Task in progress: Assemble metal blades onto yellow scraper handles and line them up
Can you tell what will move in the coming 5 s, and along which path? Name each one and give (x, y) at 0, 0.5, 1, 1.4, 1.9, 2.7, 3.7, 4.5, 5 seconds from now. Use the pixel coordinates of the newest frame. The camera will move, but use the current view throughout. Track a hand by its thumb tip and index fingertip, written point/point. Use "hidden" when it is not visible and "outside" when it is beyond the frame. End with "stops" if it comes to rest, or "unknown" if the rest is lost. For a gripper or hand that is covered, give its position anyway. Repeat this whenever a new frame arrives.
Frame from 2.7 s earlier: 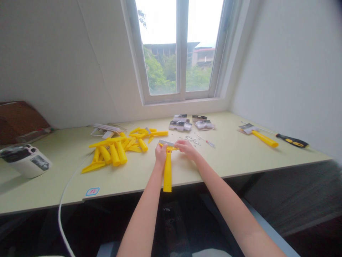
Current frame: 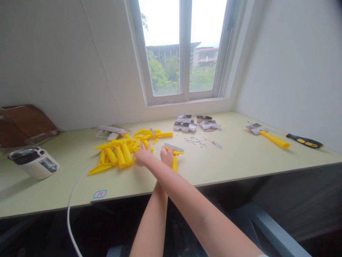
yellow scraper handle: (175, 163) (175, 164) (174, 172) (175, 172) (175, 170) (174, 170) (173, 171) stops
metal scraper blade: (174, 148) (175, 148) (173, 147) (172, 146) (174, 147) (171, 146) (168, 145) hidden hidden
yellow plastic clamp plate: hidden hidden (160, 136) (188, 168) (188, 168) (186, 141) (176, 147) (175, 148) (174, 149)

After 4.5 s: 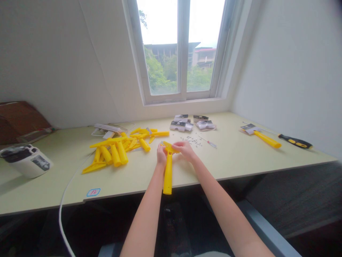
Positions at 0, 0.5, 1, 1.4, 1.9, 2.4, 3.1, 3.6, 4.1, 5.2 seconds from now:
yellow plastic clamp plate: (170, 147) (170, 148) (170, 149) (171, 148) (171, 148) (172, 148) (175, 140) (180, 138) (171, 146) (169, 147)
left hand: (166, 145)/(165, 146) (165, 145)/(165, 146) (168, 146)/(165, 146) (168, 146)/(167, 145) (168, 145)/(167, 145) (168, 145)/(167, 146) (167, 145)/(167, 146) (167, 144)/(166, 146) (167, 145)/(166, 147) (160, 141)/(168, 144)
right hand: (172, 147)/(171, 149) (171, 147)/(171, 147) (171, 148)/(171, 147) (174, 146)/(172, 145) (174, 145)/(172, 145) (177, 146)/(173, 146) (174, 143)/(177, 140) (179, 137)/(176, 138) (173, 146)/(171, 147) (173, 147)/(171, 146)

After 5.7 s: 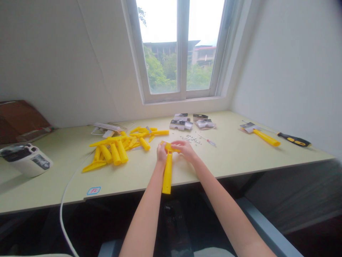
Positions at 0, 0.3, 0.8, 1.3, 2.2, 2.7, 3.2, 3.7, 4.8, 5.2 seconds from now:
yellow scraper handle: (168, 170) (168, 171) (168, 170) (168, 171) (173, 168) (185, 166) stops
yellow plastic clamp plate: (169, 147) (169, 148) (170, 147) (176, 138) hidden hidden hidden hidden hidden hidden
right hand: (172, 146)/(170, 145) (172, 147)/(171, 144) (172, 145)/(171, 145) (175, 141)/(176, 144) (176, 145)/(179, 148) (178, 143)/(179, 144) (180, 141)/(180, 141) (178, 141)/(178, 141) (179, 142)/(180, 145) (179, 141)/(181, 145)

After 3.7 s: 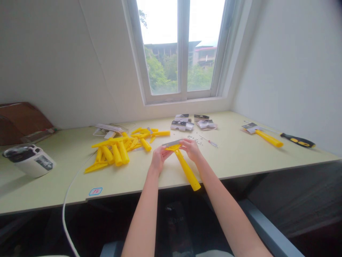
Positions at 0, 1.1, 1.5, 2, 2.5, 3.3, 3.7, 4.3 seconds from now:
yellow plastic clamp plate: hidden hidden hidden hidden hidden hidden (183, 135) (173, 150)
right hand: (179, 142)/(179, 142) (180, 142)/(181, 146) (180, 142)/(182, 146) (181, 143)/(183, 146) (183, 139)/(180, 143) (184, 155)/(181, 153) (186, 138)/(185, 136) (176, 145)/(175, 146)

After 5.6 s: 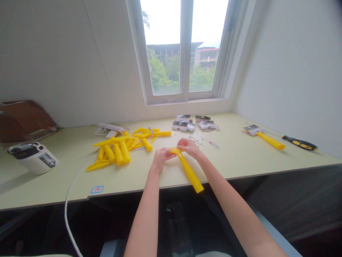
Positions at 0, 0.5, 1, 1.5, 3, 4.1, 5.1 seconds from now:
yellow scraper handle: (189, 170) (188, 170) (184, 166) (167, 168) (166, 168) (166, 171) (166, 171)
yellow plastic clamp plate: (175, 151) (174, 150) (172, 145) (167, 146) (169, 146) (172, 148) (173, 147)
small metal screw: hidden hidden hidden hidden (193, 143) (167, 145) (168, 145)
right hand: (179, 147)/(178, 148) (177, 147)/(177, 143) (175, 143)/(175, 145) (169, 146)/(170, 148) (195, 143)/(194, 145) (169, 145)/(168, 146) (171, 143)/(168, 139)

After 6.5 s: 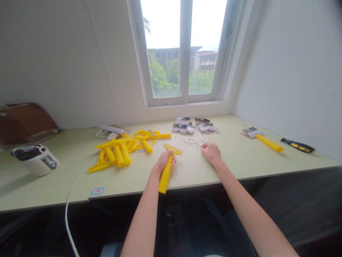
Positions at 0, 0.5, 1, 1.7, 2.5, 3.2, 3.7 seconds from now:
yellow scraper handle: (167, 171) (167, 172) (167, 172) (168, 172) (168, 180) (173, 169) (174, 170)
small metal screw: (201, 148) (178, 150) (177, 151) (180, 152) hidden hidden hidden
left hand: (172, 151)/(174, 158) (173, 152)/(176, 156) (173, 152)/(176, 156) (174, 150)/(177, 155) (177, 160)/(184, 150) (175, 159)/(184, 150) (175, 157)/(183, 148)
right hand: (203, 148)/(201, 148) (178, 151)/(177, 151) (178, 152)/(177, 151) (180, 151)/(181, 153) (185, 149)/(186, 150) stops

